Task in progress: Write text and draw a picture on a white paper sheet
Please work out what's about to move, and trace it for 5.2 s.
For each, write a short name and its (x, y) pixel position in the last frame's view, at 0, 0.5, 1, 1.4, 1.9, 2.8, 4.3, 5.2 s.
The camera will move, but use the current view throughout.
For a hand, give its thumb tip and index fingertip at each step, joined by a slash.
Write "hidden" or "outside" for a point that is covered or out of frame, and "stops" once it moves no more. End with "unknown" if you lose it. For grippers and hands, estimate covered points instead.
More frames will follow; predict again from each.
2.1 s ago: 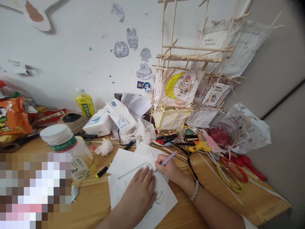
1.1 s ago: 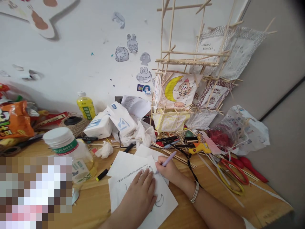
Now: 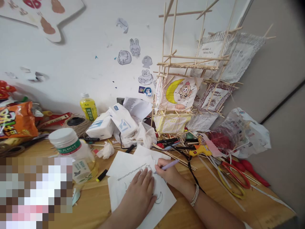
white paper sheet with drawing and text: (140, 193) (140, 193) (140, 193) (140, 193) (140, 193) (137, 190) (137, 188) (136, 187)
left hand: (154, 195)/(155, 182) (154, 195)/(156, 181) (155, 195)/(156, 182) (153, 195)/(155, 181) (154, 196)/(155, 181) (151, 191)/(153, 178) (151, 188)/(155, 180) (146, 185)/(151, 177)

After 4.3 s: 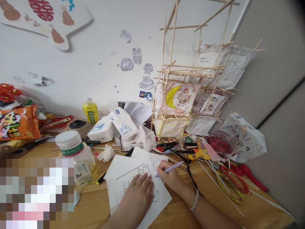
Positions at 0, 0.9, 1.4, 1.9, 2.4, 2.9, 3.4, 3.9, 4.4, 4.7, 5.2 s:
white paper sheet with drawing and text: (137, 192) (135, 191) (135, 191) (135, 191) (136, 189) (135, 190) (135, 190) (135, 188) (133, 186) stops

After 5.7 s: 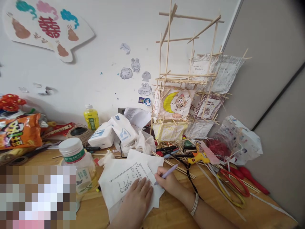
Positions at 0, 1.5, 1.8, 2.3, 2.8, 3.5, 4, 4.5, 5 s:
white paper sheet with drawing and text: (132, 190) (132, 190) (134, 193) (136, 195) stops
left hand: (148, 198)/(153, 189) (149, 200)/(153, 190) (152, 201)/(155, 197) (151, 198)/(155, 194) stops
right hand: (156, 175)/(161, 180) (157, 177)/(162, 179) (159, 169)/(163, 175) (154, 174)/(157, 180) (154, 174)/(159, 181) (155, 175)/(160, 181) stops

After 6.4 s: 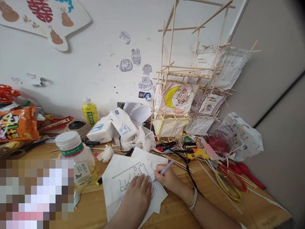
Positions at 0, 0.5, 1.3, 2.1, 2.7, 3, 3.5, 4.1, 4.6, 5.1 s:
purple pen: (164, 170) (167, 168) (164, 172) (164, 170) (165, 171) (164, 170) (164, 170) (169, 166) (175, 167) (175, 167)
white paper sheet with drawing and text: (133, 188) (132, 186) (131, 186) (131, 186) (129, 184) (129, 184) (129, 184) (134, 189) (135, 193) (137, 195)
left hand: (148, 189)/(151, 184) (147, 187)/(150, 182) (148, 189)/(151, 184) (148, 189)/(152, 184) (147, 188)/(150, 182) (147, 187)/(150, 182) (147, 188)/(150, 182) (136, 178)/(144, 171) (126, 168)/(127, 168) (128, 168)/(129, 167)
right hand: (155, 172)/(162, 176) (157, 170)/(162, 176) (155, 172)/(161, 178) (156, 172)/(162, 176) (155, 173)/(161, 176) (155, 172)/(161, 176) (155, 172)/(162, 176) (158, 166)/(162, 172) (163, 159)/(161, 159) (161, 160)/(160, 160)

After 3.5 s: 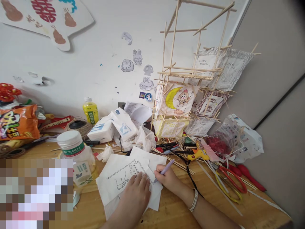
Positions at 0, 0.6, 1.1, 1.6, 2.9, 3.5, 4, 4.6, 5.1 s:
purple pen: (164, 170) (169, 166) (176, 168) (176, 168) (166, 175) (174, 169) (176, 168) (180, 164) (180, 169)
white paper sheet with drawing and text: (129, 184) (134, 189) (134, 193) (137, 195) (142, 189) (143, 184) (144, 182) (143, 177) (142, 173)
blank white paper sheet: (148, 160) (148, 160) (148, 160) (148, 160) (146, 157) (150, 157) (153, 157) (159, 159) (164, 172)
left hand: (147, 188)/(150, 182) (136, 178)/(144, 171) (126, 168)/(127, 168) (128, 168)/(129, 167) (133, 164)/(134, 168) (129, 160)/(128, 165) (133, 159)/(130, 169) (128, 156)/(129, 162) (127, 156)/(127, 158)
right hand: (156, 173)/(162, 176) (158, 166)/(163, 173) (163, 159)/(162, 159) (162, 160)/(160, 160) (156, 171)/(153, 166) (161, 164)/(160, 159) (163, 159)/(162, 157) (167, 156)/(168, 151) (168, 157)/(163, 154)

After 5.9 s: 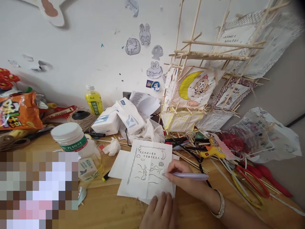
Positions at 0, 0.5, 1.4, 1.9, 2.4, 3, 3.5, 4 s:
left hand: (173, 217)/(175, 201) (177, 227)/(175, 200) (177, 226)/(175, 201) (176, 224)/(175, 200) (177, 224)/(175, 200) (177, 225)/(175, 200) (177, 224)/(175, 200) (173, 220)/(176, 203)
right hand: (167, 173)/(172, 175) (169, 176)/(178, 181) (169, 176)/(178, 182) (170, 175)/(178, 181) (169, 176)/(178, 183) stops

